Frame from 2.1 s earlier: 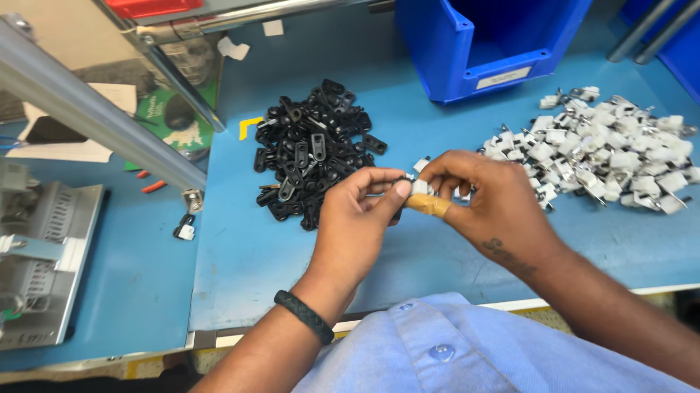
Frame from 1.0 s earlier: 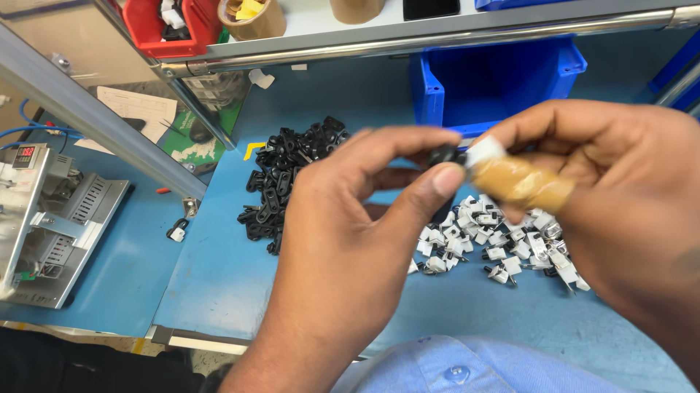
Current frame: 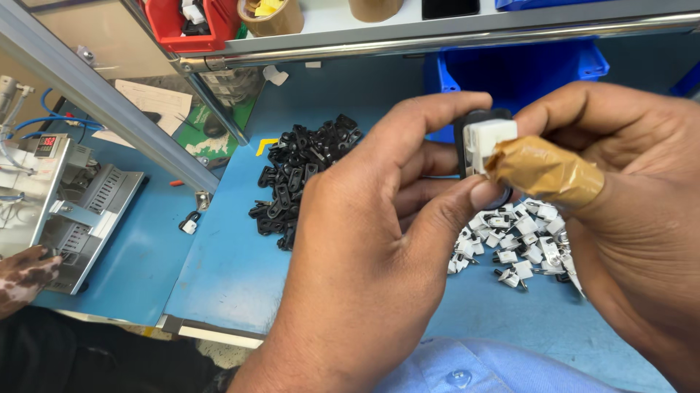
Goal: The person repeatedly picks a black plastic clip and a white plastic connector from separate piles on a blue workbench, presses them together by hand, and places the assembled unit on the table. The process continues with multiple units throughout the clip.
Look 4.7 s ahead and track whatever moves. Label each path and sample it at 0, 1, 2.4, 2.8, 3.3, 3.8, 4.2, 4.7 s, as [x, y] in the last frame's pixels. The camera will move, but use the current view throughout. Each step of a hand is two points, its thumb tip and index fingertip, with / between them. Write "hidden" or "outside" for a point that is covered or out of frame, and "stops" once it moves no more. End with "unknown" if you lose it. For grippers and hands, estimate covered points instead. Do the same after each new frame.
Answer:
black plastic clip: [472, 129] [448, 140] [464, 151] [411, 223] [194, 264] [132, 242] stops
white plastic connector: [489, 142] [482, 131] [458, 187] [419, 207] [197, 250] [142, 243] stops
black plastic clip: hidden hidden hidden hidden hidden hidden [288, 206] [293, 219]
white plastic connector: hidden hidden hidden hidden [403, 248] [387, 257] [370, 273] [313, 224]
left hand: [486, 186]/[483, 100] [527, 167]/[482, 126] [455, 145]/[460, 133] [398, 217]/[407, 224] [187, 257]/[182, 259] [258, 212]/[259, 204] [287, 212]/[298, 202] [290, 226]/[298, 219]
right hand: [521, 153]/[510, 137] [554, 172]/[495, 147] [522, 152]/[491, 159] [450, 231]/[437, 194] [387, 283]/[394, 265] [381, 266]/[388, 249] [359, 276]/[372, 271] [302, 235]/[316, 223]

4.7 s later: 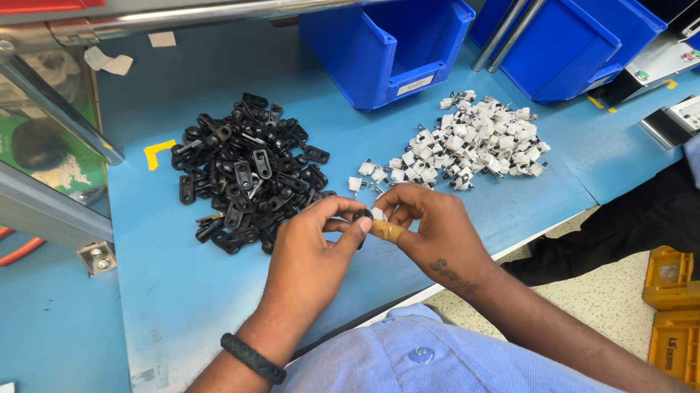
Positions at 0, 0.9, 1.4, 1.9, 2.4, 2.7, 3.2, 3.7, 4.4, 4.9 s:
black plastic clip: [362, 217] [618, 129] [673, 62] [693, 33] [565, 63] [512, 111] [474, 111] [496, 99] [544, 95] [684, 67]
white plastic connector: [377, 215] [587, 131] [662, 66] outside [626, 61] [542, 123] [495, 124] [504, 77] [592, 69] outside
left hand: [369, 224]/[364, 216] [565, 134]/[546, 138] [636, 79]/[617, 71] outside/[659, 23] [617, 95]/[584, 44] [536, 147]/[522, 104] [484, 147]/[471, 104] [498, 104]/[464, 100] [622, 73]/[604, 62] [670, 94]/[641, 97]
right hand: [373, 231]/[379, 212] [561, 158]/[554, 144] [635, 94]/[614, 82] outside/[685, 24] [608, 87]/[586, 72] [521, 123]/[507, 117] [494, 103]/[474, 120] [521, 95]/[482, 98] [589, 84]/[537, 87] [686, 65]/[637, 62]

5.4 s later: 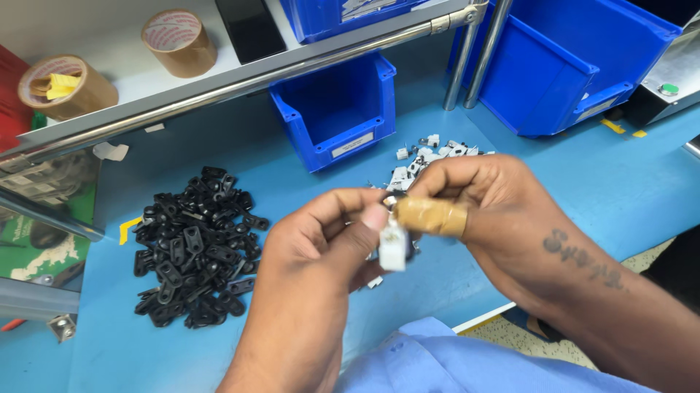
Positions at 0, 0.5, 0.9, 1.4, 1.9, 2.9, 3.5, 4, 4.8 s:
black plastic clip: [400, 214] [201, 234] [139, 312] outside outside outside hidden hidden hidden
white plastic connector: [393, 248] [215, 259] [143, 299] outside outside outside hidden hidden hidden
black plastic clip: hidden hidden hidden hidden [176, 322] [271, 323] [209, 322] [184, 290] [253, 257]
white plastic connector: [375, 282] [375, 282] [370, 281] [362, 281] [358, 286] [301, 284] [271, 290] [326, 243] [339, 235]
left hand: [379, 207]/[398, 202] [165, 245]/[184, 226] [146, 305]/[166, 299] outside [210, 305]/[195, 299] [283, 312]/[283, 304] [249, 290]/[258, 283] [271, 290]/[284, 244] [322, 272]/[329, 213]
right hand: [413, 212]/[407, 215] [223, 242]/[221, 239] [177, 308]/[151, 283] [344, 297]/[348, 281] [343, 299]/[355, 290] [299, 298]/[289, 283] [265, 305]/[254, 283] [319, 260]/[312, 253] [352, 238]/[346, 245]

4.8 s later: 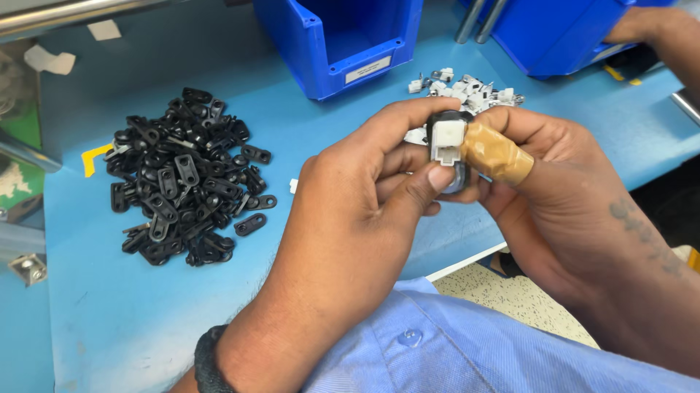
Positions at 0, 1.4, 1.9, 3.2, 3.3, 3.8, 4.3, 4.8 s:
black plastic clip: [450, 122] [574, 113] [486, 139] outside outside [28, 345] [28, 345] hidden
white plastic connector: [447, 139] [558, 179] [480, 201] [17, 318] [2, 332] [35, 334] [35, 334] hidden
black plastic clip: [249, 225] [249, 225] [249, 225] [249, 225] [249, 225] [249, 225] [263, 215] [286, 228]
white plastic connector: [298, 191] [298, 191] [298, 191] [298, 191] [298, 191] [295, 190] [299, 207] [296, 200]
left hand: [442, 174]/[453, 106] [546, 115]/[502, 137] [455, 140]/[463, 134] [21, 326]/[2, 325] [15, 344]/outside [236, 233]/[232, 228] [263, 234]/[253, 221] [285, 222]/[274, 200]
right hand: [475, 137]/[456, 150] [554, 109]/[493, 80] [484, 138]/[467, 133] [312, 278]/[311, 258] [343, 251]/[345, 241] [286, 212]/[303, 196] [303, 225]/[296, 206] [303, 225]/[291, 204]

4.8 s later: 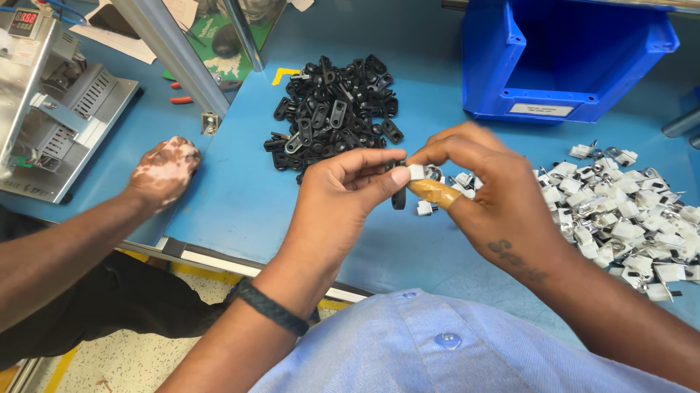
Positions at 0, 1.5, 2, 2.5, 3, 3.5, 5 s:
black plastic clip: [398, 186] [453, 58] [463, 72] [679, 126] outside [694, 186] [308, 146]
white plastic connector: [416, 172] [371, 52] [427, 72] outside outside outside [200, 96]
left hand: [406, 175]/[405, 156] [429, 131]/[467, 28] [442, 124]/[477, 83] [689, 191]/[631, 165] outside outside/[692, 173] [283, 130]/[310, 140]
right hand: [418, 188]/[419, 164] [457, 97]/[472, 89] [486, 128]/[486, 109] outside outside outside/[692, 180] [278, 161]/[296, 112]

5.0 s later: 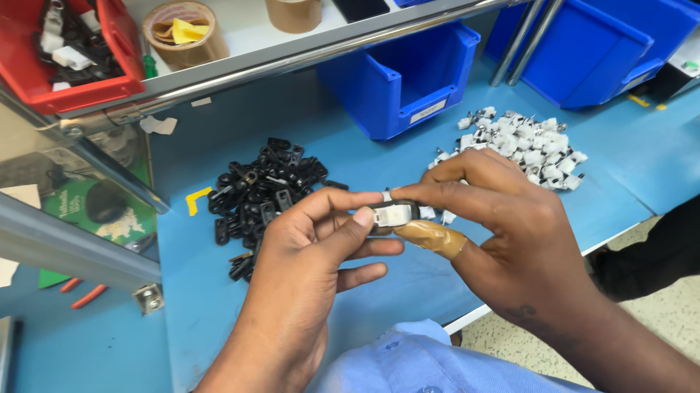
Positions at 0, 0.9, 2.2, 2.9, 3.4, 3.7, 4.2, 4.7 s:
black plastic clip: [398, 214] [321, 324] hidden hidden hidden hidden hidden hidden
white plastic connector: [390, 215] [322, 312] hidden hidden hidden hidden hidden hidden
black plastic clip: hidden hidden [360, 222] [411, 201] [469, 162] [524, 143] [619, 97] outside
white plastic connector: hidden [361, 213] [399, 192] [413, 185] [478, 140] [519, 146] [590, 106] [664, 27]
left hand: [365, 216]/[383, 210] [305, 323]/[307, 293] [359, 235]/[356, 219] [414, 208]/[407, 199] [469, 148]/[457, 142] [532, 139]/[518, 132] [636, 110]/[611, 85] outside
right hand: [404, 238]/[399, 190] [324, 356]/[309, 310] [408, 203]/[392, 189] [420, 187]/[408, 186] [496, 146]/[483, 136] [542, 155]/[536, 137] [649, 105]/[625, 104] outside

